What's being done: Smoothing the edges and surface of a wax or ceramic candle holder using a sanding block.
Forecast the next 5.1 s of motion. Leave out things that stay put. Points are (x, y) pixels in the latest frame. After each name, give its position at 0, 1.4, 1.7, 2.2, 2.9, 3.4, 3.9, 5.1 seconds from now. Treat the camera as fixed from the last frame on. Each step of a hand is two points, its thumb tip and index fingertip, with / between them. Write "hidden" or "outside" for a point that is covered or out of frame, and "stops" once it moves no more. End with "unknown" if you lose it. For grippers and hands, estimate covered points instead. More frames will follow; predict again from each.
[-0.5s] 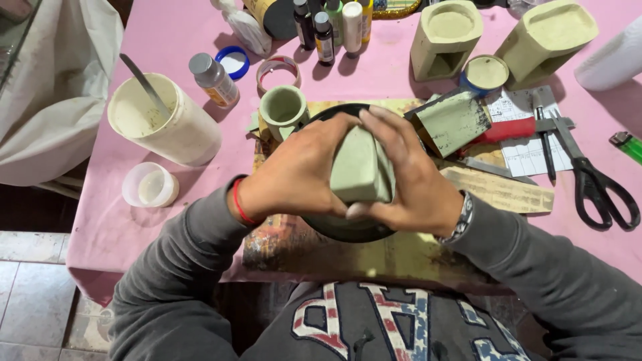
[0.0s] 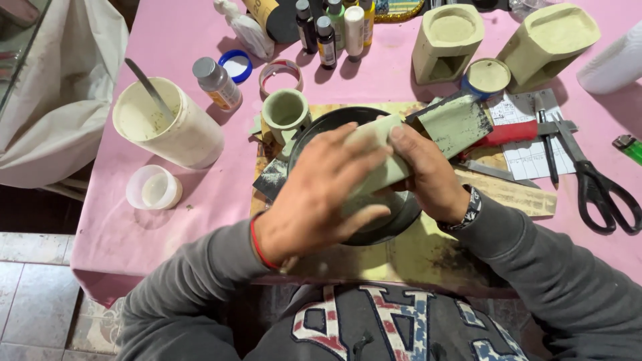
pale green candle holder: (375, 158) (356, 167) (354, 170) (364, 174) (366, 162) (340, 154) (346, 161) (356, 165)
left hand: (380, 212)/(384, 148) (369, 215)/(330, 132) (367, 213)/(333, 136) (359, 212)/(354, 129) (386, 209)/(337, 109) (369, 183)/(313, 109) (369, 208)/(323, 125) (367, 208)/(353, 137)
right hand: (400, 131)/(374, 134) (368, 210)/(383, 130) (369, 222)/(371, 139) (385, 229)/(391, 118) (395, 200)/(381, 130) (434, 214)/(382, 131) (437, 175)/(373, 129) (397, 235)/(362, 162)

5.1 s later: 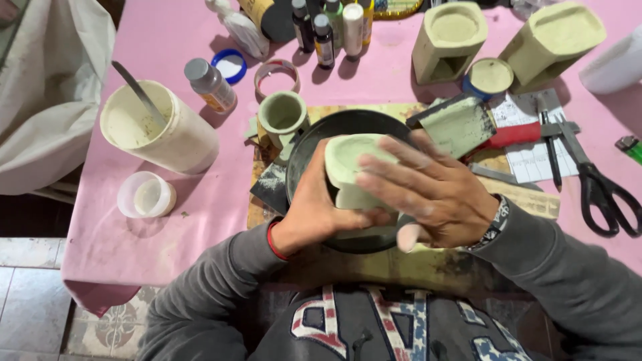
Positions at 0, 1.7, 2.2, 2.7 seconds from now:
pale green candle holder: (359, 175) (321, 154) (320, 151) (324, 155)
left hand: (370, 218)/(356, 145) (294, 129)/(322, 122) (313, 140)/(325, 122) (325, 145)/(328, 118)
right hand: (402, 248)/(366, 172) (456, 352)/(496, 344) unknown

